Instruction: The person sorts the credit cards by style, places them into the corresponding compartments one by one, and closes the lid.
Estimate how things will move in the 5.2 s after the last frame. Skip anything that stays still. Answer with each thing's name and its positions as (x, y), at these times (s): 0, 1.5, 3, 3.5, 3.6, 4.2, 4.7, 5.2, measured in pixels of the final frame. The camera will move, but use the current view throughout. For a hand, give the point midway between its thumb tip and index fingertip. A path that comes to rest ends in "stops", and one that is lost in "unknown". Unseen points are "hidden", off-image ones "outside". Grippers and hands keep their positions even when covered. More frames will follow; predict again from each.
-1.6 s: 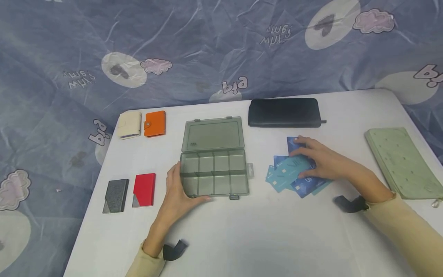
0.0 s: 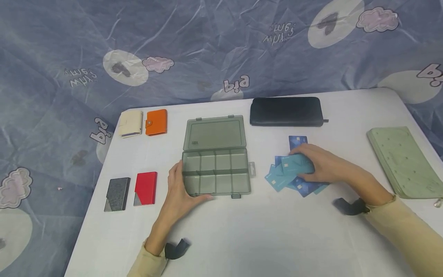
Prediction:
teal VIP card: (298, 165) (232, 158) (232, 162) stops
teal VIP card: (282, 178) (282, 178) (284, 176) (286, 175) (286, 175) (287, 162) stops
right hand: (301, 167) (236, 159) (286, 177) (289, 179) (289, 178) (291, 167) (294, 167) (296, 166)

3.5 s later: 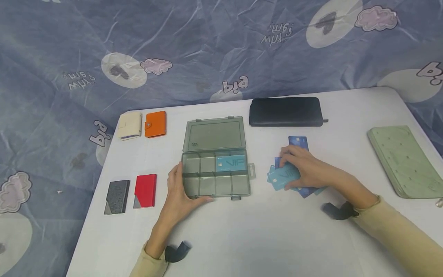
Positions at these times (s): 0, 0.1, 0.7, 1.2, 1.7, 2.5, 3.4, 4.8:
teal VIP card: (285, 176) (285, 176) (287, 163) (286, 165) (286, 165) (284, 157) (230, 162) (229, 163)
right hand: (289, 180) (289, 179) (291, 167) (293, 168) (295, 167) (291, 160) (238, 164) (300, 165)

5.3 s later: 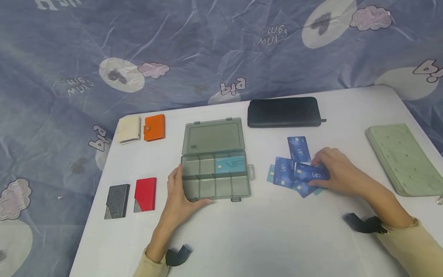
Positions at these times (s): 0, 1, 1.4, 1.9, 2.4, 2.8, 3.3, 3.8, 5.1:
dark blue VIP card: (311, 173) (309, 169) (308, 168) (292, 164) (236, 182) (229, 182) (232, 182) (230, 186) (230, 186)
right hand: (317, 176) (312, 170) (312, 170) (292, 166) (238, 183) (231, 185) (233, 184) (243, 184) (285, 170)

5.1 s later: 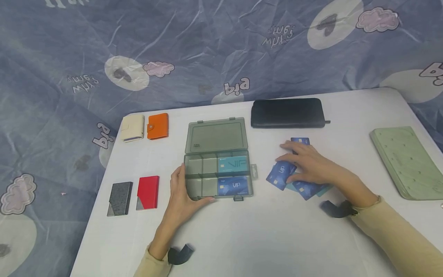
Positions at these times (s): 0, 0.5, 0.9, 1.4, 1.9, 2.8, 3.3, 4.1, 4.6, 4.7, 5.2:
dark blue VIP card: (281, 174) (286, 170) (287, 169) (289, 167) (267, 171) (233, 183) stops
teal VIP card: (290, 185) (290, 185) (290, 185) (290, 185) (290, 185) (290, 185) (290, 185) (286, 178) (286, 178) (286, 178) (283, 175)
right hand: (288, 171) (294, 172) (292, 168) (294, 168) (271, 174) (237, 185) (259, 177) (294, 180) (296, 181) (296, 181) (291, 177)

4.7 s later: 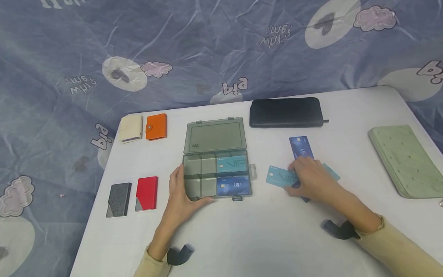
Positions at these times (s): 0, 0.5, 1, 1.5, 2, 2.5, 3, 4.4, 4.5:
teal VIP card: (284, 178) (281, 175) (282, 173) (283, 169) (276, 164) (235, 161) (230, 162) stops
right hand: (294, 180) (289, 176) (289, 174) (290, 166) (279, 165) (239, 162) (232, 164) (249, 163) (263, 156)

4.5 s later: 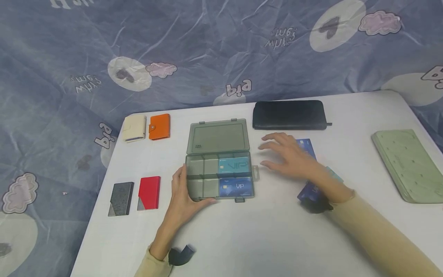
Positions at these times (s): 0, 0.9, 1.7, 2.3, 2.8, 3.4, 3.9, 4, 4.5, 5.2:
dark blue VIP card: (311, 193) (307, 188) (302, 183) (266, 179) (235, 183) stops
dark blue VIP card: (306, 148) (306, 148) (306, 148) (306, 148) (306, 148) (306, 148) (306, 148) (302, 152) (297, 154) (290, 160)
right hand: (266, 158) (316, 187) (308, 183) (272, 181) (240, 185) (242, 187) (283, 163) (296, 157) (299, 158) (302, 163)

